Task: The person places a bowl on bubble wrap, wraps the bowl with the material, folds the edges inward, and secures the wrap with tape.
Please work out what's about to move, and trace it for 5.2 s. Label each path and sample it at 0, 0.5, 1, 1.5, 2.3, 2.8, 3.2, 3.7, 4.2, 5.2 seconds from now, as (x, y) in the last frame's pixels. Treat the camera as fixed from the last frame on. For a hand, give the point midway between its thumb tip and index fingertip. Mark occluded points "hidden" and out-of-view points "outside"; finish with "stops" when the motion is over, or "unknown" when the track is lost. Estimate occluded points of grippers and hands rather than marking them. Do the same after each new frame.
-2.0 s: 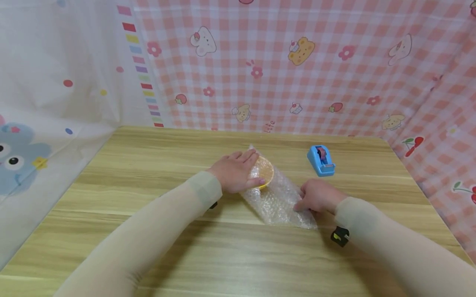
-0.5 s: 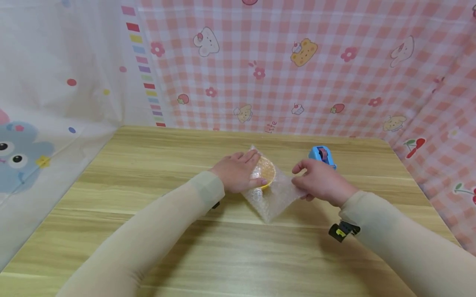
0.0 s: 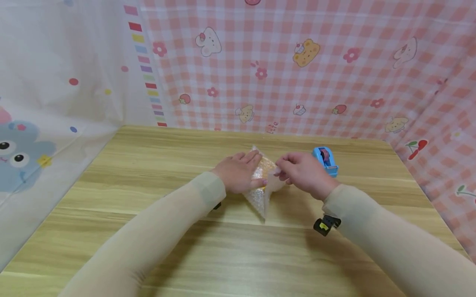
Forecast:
left hand: (262, 166) (260, 164) (255, 161) (254, 156) (261, 167) (265, 165) unknown
right hand: (274, 165) (265, 167) (260, 172) (256, 176) (263, 175) (262, 177) (265, 174) (264, 175) (274, 169) (333, 156)

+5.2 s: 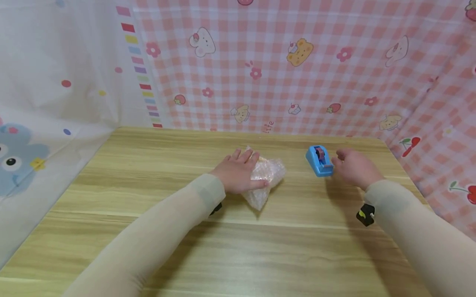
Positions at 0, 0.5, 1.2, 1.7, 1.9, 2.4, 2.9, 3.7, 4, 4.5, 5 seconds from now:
right hand: (328, 154) (322, 160) (320, 163) (320, 162) (320, 161) (321, 158) (322, 161) (322, 161) (322, 161) (317, 161) (316, 157)

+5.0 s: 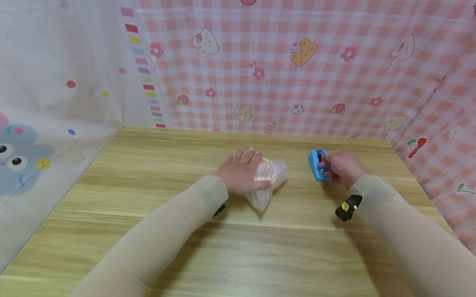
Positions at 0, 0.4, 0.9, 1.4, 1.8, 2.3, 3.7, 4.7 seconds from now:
right hand: (319, 158) (320, 157) (321, 157) (320, 155) (320, 153) (321, 149) (327, 138) (321, 151)

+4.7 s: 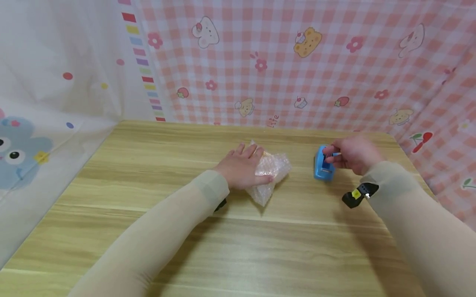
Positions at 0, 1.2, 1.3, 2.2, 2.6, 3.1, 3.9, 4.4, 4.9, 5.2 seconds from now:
right hand: (325, 146) (319, 172) (318, 172) (319, 168) (320, 167) (318, 170) (317, 175) stops

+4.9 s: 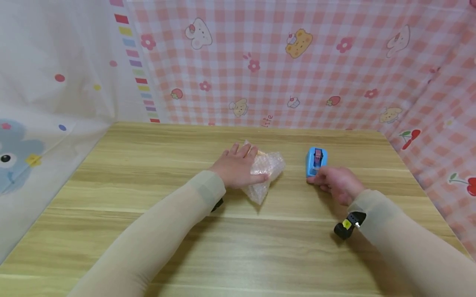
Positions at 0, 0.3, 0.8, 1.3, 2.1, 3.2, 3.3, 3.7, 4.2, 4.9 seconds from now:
blue tape dispenser: (317, 163) (316, 162) (316, 162) (313, 162) (305, 166) stops
strip of clear tape: (318, 168) (317, 168) (317, 169) (316, 169) (310, 177) (262, 153) (261, 153) (257, 156) hidden hidden
right hand: (309, 174) (310, 172) (309, 173) (309, 176) (304, 178) (263, 155) (262, 154) (257, 156) stops

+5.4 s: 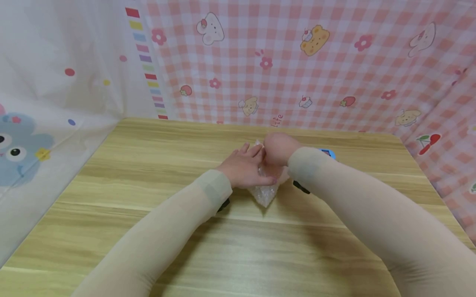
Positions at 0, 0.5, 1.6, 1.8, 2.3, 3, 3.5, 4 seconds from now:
right hand: (265, 156) (267, 156) (272, 152) (274, 152) (276, 152) (281, 150) (287, 143) unknown

